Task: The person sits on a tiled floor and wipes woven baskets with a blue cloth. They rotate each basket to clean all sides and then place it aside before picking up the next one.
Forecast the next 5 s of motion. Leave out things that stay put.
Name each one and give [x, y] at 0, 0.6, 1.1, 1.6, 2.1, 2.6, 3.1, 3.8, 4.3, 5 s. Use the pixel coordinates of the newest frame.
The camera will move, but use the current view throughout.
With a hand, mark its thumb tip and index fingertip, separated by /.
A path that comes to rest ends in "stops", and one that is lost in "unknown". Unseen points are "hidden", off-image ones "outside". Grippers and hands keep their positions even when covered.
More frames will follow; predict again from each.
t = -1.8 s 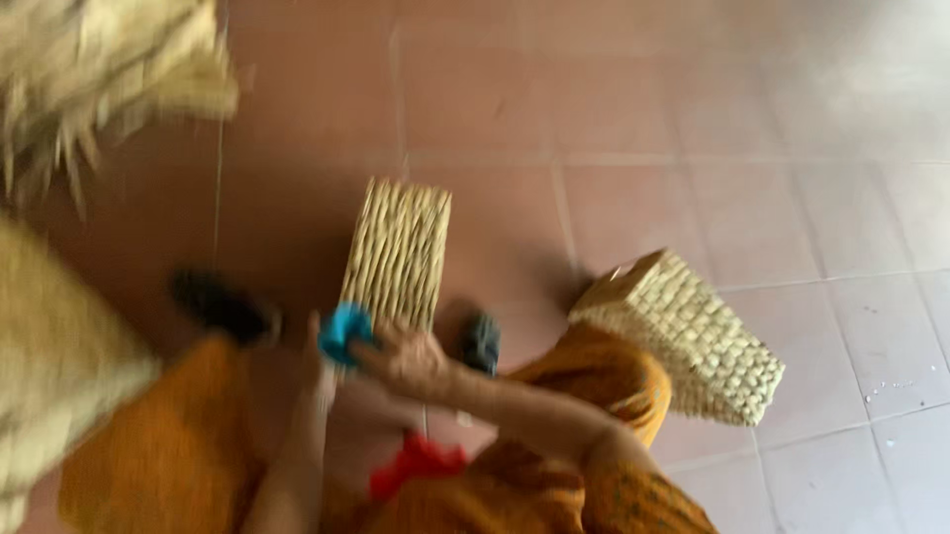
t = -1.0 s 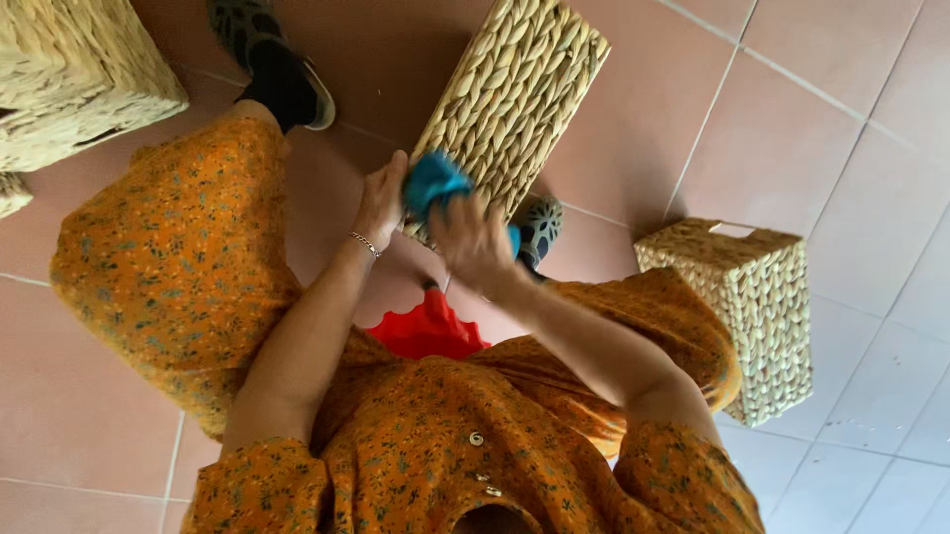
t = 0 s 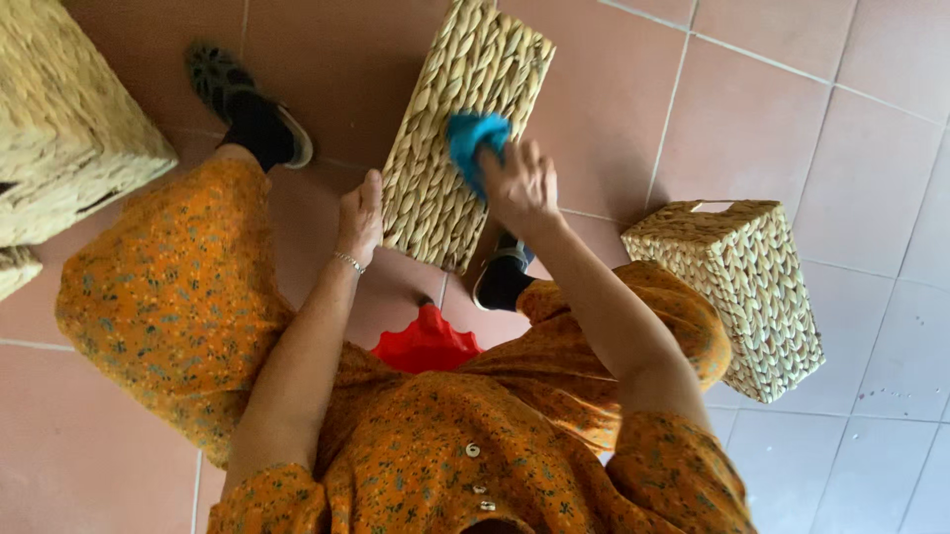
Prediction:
woven rectangular basket: [460, 133] [432, 147] [420, 155] [425, 160] [458, 134] [426, 173] [439, 184] [465, 176] [464, 162] [463, 164]
blue cloth: [478, 145] [422, 229] [421, 216] [432, 193] [617, 57] [434, 197] [481, 111] [508, 90] [501, 103] [460, 92]
left hand: [373, 173]/[376, 207] [352, 172]/[363, 190] [351, 141]/[337, 146] [411, 56]/[411, 72] [400, 110]/[397, 100] [360, 153]/[366, 180] [367, 159]/[381, 178] [388, 165]/[407, 195] [381, 161]/[397, 196] [387, 170]/[399, 203]
right hand: [494, 198]/[475, 164] [439, 273]/[429, 237] [433, 264]/[426, 235] [445, 240]/[435, 211] [581, 108]/[622, 67] [454, 240]/[442, 217] [473, 175]/[478, 144] [502, 133]/[519, 117] [501, 152]/[518, 128] [494, 113]/[501, 89]

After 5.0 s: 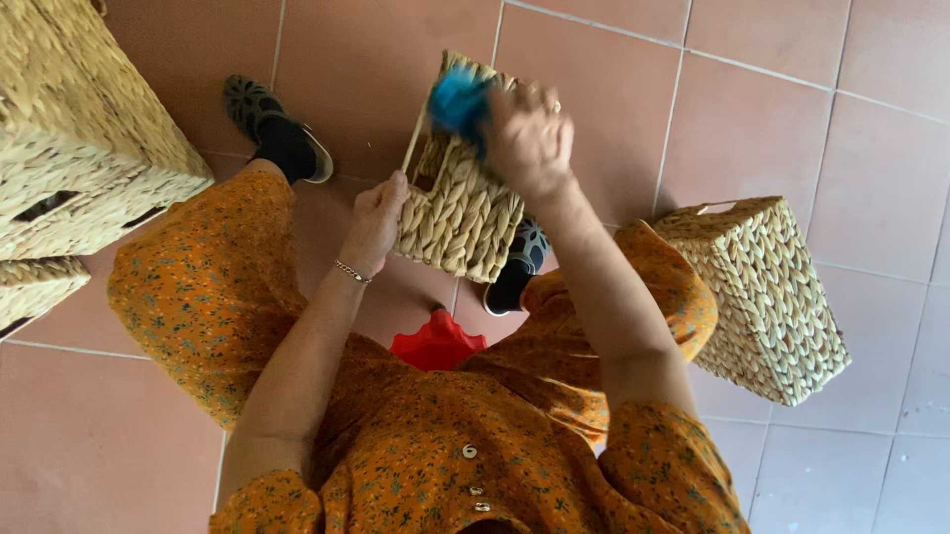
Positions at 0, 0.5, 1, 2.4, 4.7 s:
woven rectangular basket: [468, 171] [468, 152] [435, 186] [449, 141] [451, 155]
blue cloth: [462, 104] [412, 254] [541, 138] [512, 34] [473, 142]
left hand: [397, 178]/[410, 209] [386, 171]/[411, 188] [387, 107]/[394, 144] [377, 189]/[380, 219] [376, 187]/[377, 223]
right hand: [494, 121]/[499, 99] [454, 260]/[456, 253] [541, 135]/[554, 130] [509, 51]/[521, 20] [479, 174]/[478, 148]

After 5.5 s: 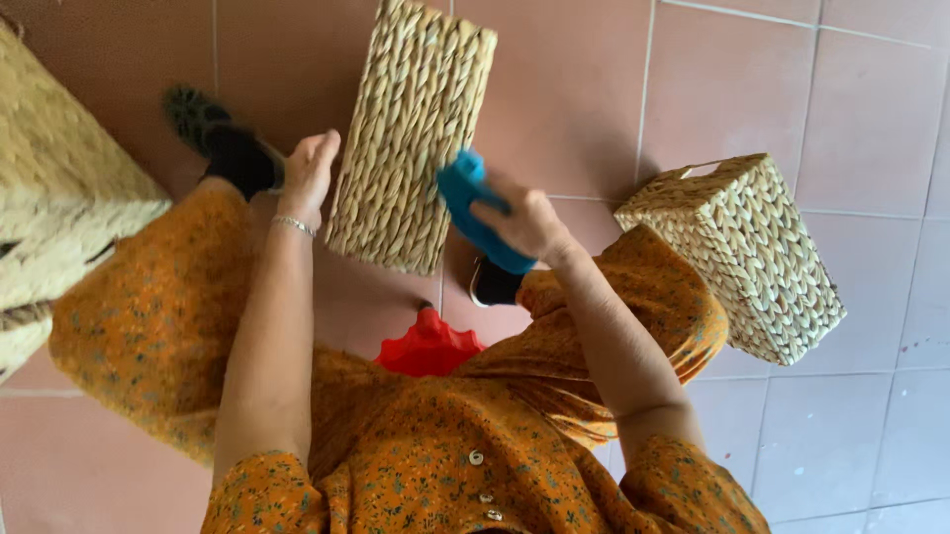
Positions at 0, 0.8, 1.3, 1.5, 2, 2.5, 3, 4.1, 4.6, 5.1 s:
woven rectangular basket: [411, 136] [477, 81] [447, 136] [447, 126] [439, 143] [427, 156] [429, 148] [426, 154] [412, 114] [419, 159]
blue cloth: [478, 205] [581, 107] [483, 155] [411, 188] [423, 134] [429, 103] [399, 246] [410, 85] [593, 128] [461, 147]
left hand: [337, 132]/[334, 161] [363, 152]/[372, 141] [372, 163]/[392, 194] [377, 165]/[391, 201] [362, 175]/[385, 180] [354, 176]/[377, 175] [353, 165]/[384, 177] [352, 186]/[376, 183] [317, 184]/[345, 164] [328, 210]/[336, 202]
right hand: [475, 212]/[473, 187] [576, 116]/[578, 101] [494, 208]/[490, 173] [441, 187]/[433, 172] [435, 177]/[438, 152] [447, 136]/[449, 103] [410, 282]/[420, 256] [415, 115]/[435, 86] [611, 112]/[606, 96] [492, 170]/[485, 160]

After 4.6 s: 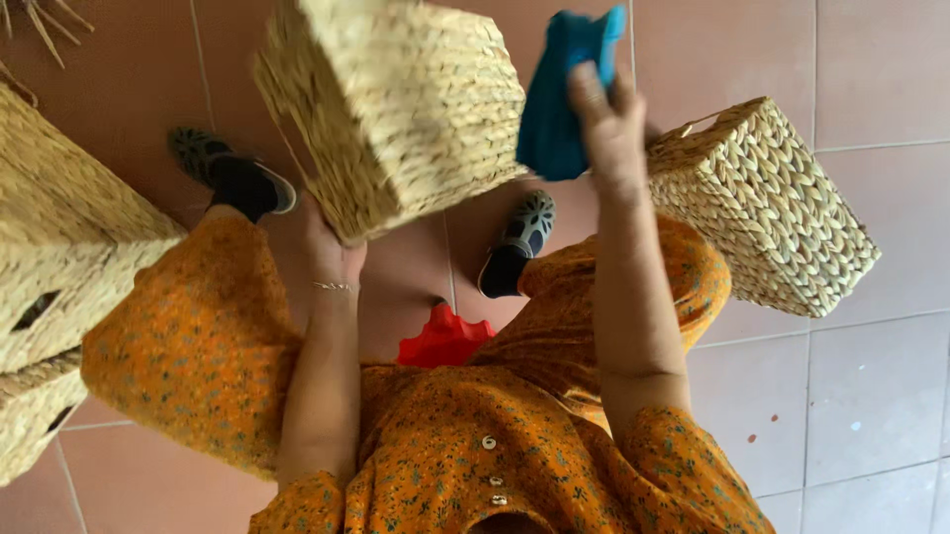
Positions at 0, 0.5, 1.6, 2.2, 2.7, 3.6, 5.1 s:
woven rectangular basket: [389, 111] [408, 156] [385, 169] [408, 179] stops
blue cloth: [566, 92] [446, 137] [517, 129] [343, 166] [379, 138] [320, 195] [324, 202]
left hand: [307, 196]/[332, 172] [326, 221]/[335, 211] [291, 191]/[293, 192] [367, 219]/[328, 197] [333, 198]/[316, 196] [306, 198]/[314, 205] [306, 201]/[319, 210]
right hand: [579, 71]/[575, 55] [481, 155]/[473, 146] [505, 136]/[524, 116] [374, 194]/[375, 175] [382, 189]/[409, 181] [334, 221]/[330, 207] [339, 231]/[339, 216]

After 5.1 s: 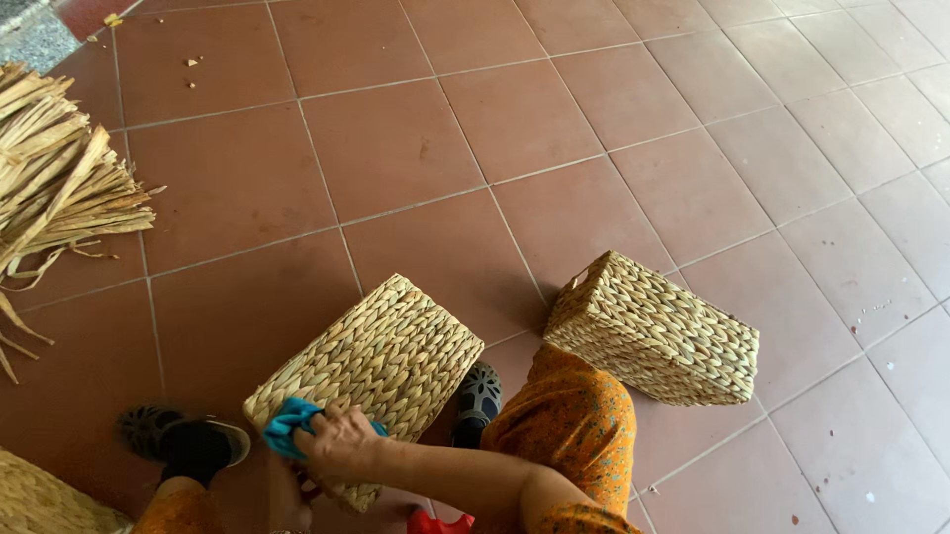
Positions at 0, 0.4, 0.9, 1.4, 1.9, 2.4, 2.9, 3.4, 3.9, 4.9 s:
blue cloth: [292, 426] [436, 307] [341, 363] [292, 416] [398, 321] [414, 314] [300, 421] [397, 324] [423, 311] [432, 308]
left hand: [275, 430]/[286, 437] [276, 428]/[279, 428] [281, 430]/[298, 439] [284, 428]/[302, 435] [285, 430]/[313, 443] [283, 433]/[306, 440] [275, 432]/[297, 434] [283, 425]/[311, 439] stops
right hand: [309, 449]/[308, 434] [428, 316]/[434, 304] [373, 393]/[371, 378] [308, 453]/[294, 418] [401, 355]/[411, 348] [418, 327]/[425, 324] [330, 438]/[340, 438] [401, 355]/[414, 338] [427, 324]/[434, 321] [431, 333]/[440, 330]

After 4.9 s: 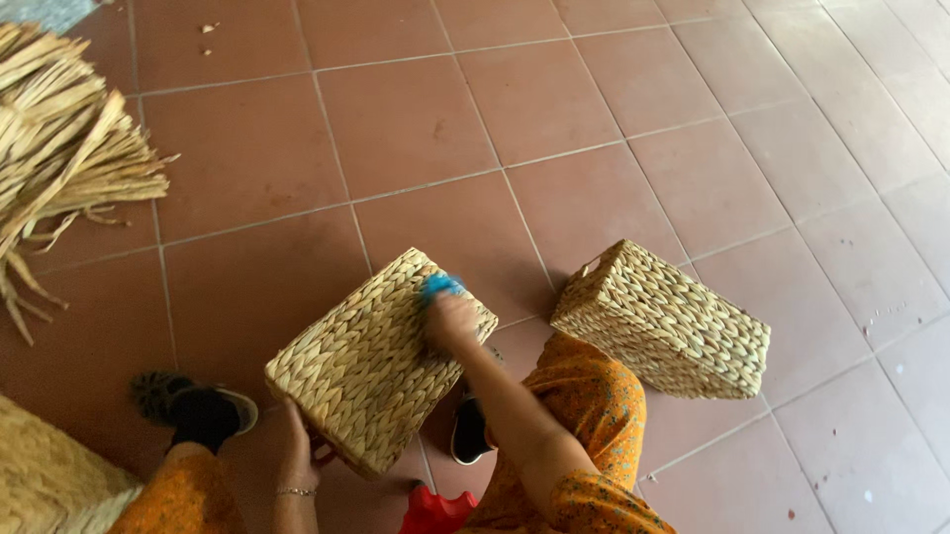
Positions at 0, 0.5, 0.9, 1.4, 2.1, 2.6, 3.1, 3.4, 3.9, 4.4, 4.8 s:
woven rectangular basket: [380, 359] [379, 367] [379, 368] [360, 326] [369, 317] stops
blue cloth: [439, 289] [398, 300] [474, 303] [478, 267] [332, 369] [381, 286] [401, 270] [370, 299] [406, 269] [312, 383] [405, 256]
left hand: [282, 400]/[318, 413] [285, 403]/[321, 409] [329, 414]/[323, 408] [365, 430]/[309, 383] [321, 399]/[285, 379] [367, 418]/[276, 382] [369, 421]/[275, 378] [367, 424]/[274, 377] [369, 424]/[275, 377] [360, 423]/[277, 389] [368, 425]/[274, 381]
right hand: [437, 314]/[447, 311] [414, 315]/[416, 303] [464, 287]/[473, 282] [474, 252]/[477, 245] [372, 398]/[338, 387] [394, 306]/[400, 299] [410, 273]/[420, 261] [377, 332]/[383, 323] [404, 288]/[413, 276] [345, 402]/[349, 386] [401, 276]/[410, 259]

